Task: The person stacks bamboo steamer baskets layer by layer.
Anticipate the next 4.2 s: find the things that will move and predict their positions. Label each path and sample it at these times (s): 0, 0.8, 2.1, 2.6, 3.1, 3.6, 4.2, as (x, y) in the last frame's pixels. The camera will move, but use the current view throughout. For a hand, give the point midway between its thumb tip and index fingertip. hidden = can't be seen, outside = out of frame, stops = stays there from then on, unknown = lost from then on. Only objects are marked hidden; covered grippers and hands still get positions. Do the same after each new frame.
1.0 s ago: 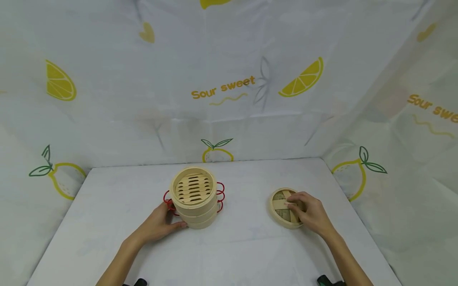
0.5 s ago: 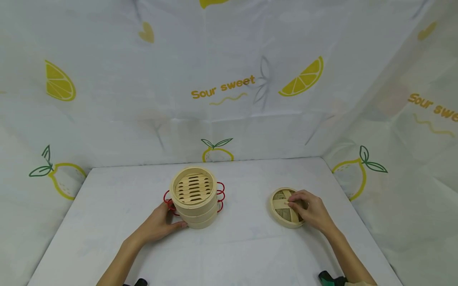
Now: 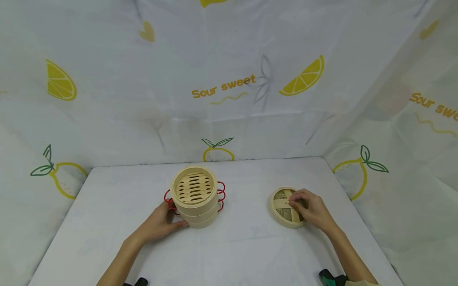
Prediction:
round woven bamboo steamer lid: (289, 207) (287, 205) (272, 196) (264, 192) (252, 190) (243, 188) (231, 186)
right hand: (296, 205) (295, 203) (282, 196) (273, 191) (261, 188) (251, 186) (240, 184)

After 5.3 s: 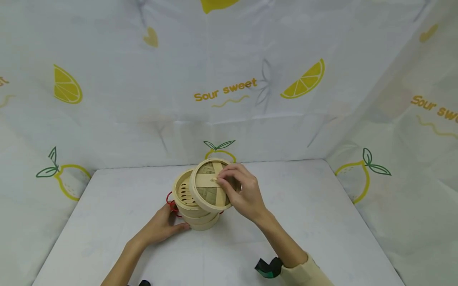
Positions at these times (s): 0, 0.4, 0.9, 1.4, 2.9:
round woven bamboo steamer lid: (214, 185) (208, 184) (201, 182) (196, 181) (193, 184)
right hand: (223, 181) (217, 179) (209, 178) (202, 177) (197, 179)

